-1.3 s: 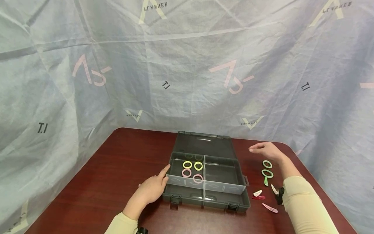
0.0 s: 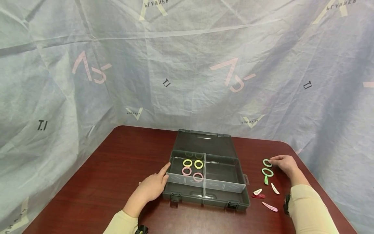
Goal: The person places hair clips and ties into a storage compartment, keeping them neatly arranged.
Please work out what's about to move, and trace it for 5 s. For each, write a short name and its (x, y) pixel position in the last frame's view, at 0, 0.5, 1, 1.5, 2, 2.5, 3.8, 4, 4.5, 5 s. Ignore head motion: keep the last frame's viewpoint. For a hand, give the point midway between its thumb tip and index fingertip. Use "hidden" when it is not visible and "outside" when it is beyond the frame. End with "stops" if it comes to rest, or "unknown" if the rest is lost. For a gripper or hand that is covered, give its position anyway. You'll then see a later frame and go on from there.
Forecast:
mint green hair tie: (267, 163) (267, 164) (268, 166) (265, 161) (256, 153) (248, 148) (219, 142) (214, 144) (199, 145) (190, 149)
right hand: (272, 162) (274, 165) (274, 165) (269, 162) (260, 154) (251, 146) (222, 140) (216, 141) (203, 143) (193, 146)

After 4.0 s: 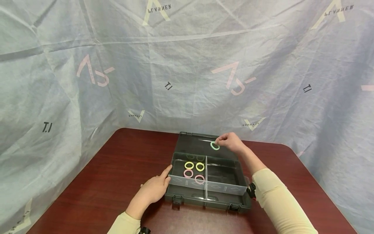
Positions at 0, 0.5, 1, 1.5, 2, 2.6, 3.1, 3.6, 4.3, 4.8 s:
mint green hair tie: (215, 146) (201, 147) (191, 151) (183, 157) (180, 162) (179, 164) stops
right hand: (217, 143) (204, 145) (195, 148) (186, 154) (182, 159) (181, 161) (180, 161) (184, 152) (214, 142) (239, 149)

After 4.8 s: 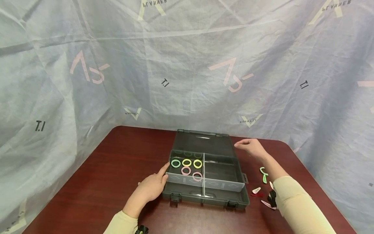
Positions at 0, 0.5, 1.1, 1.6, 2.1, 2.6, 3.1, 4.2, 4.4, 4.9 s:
mint green hair tie: (264, 171) (264, 171) (264, 171) (266, 170) (265, 169) (257, 161) (244, 153) (219, 149) (215, 148) (210, 147)
right hand: (237, 146) (251, 157) (264, 167) (266, 169) (267, 168) (258, 159) (244, 152) (220, 146) (216, 146) (210, 145)

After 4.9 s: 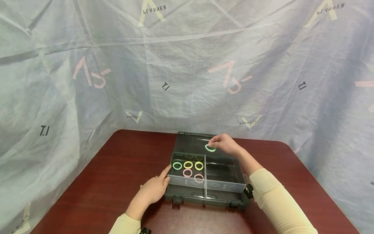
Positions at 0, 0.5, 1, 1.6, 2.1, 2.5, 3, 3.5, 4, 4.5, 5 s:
mint green hair tie: (210, 148) (200, 149) (189, 154) (182, 162) (178, 171) (178, 173) stops
right hand: (211, 146) (200, 147) (189, 151) (181, 160) (179, 168) (177, 171) (178, 168) (184, 159) (200, 150) (228, 148) (247, 157)

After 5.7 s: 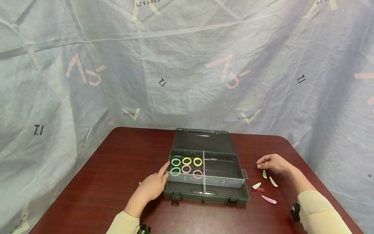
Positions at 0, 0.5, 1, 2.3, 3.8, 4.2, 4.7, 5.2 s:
green snap hair clip: (265, 174) (264, 174) (265, 174) (257, 165) (218, 156) (212, 159) (209, 161) (208, 163)
right hand: (259, 166) (264, 172) (265, 174) (264, 166) (223, 157) (218, 159) (214, 160) (214, 163)

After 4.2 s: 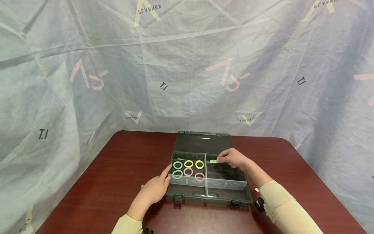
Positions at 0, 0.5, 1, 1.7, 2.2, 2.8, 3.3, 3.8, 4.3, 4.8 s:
right hand: (219, 161) (216, 162) (216, 165) (216, 166) (217, 168) (221, 159) (250, 162) (270, 178) (274, 184) (272, 180)

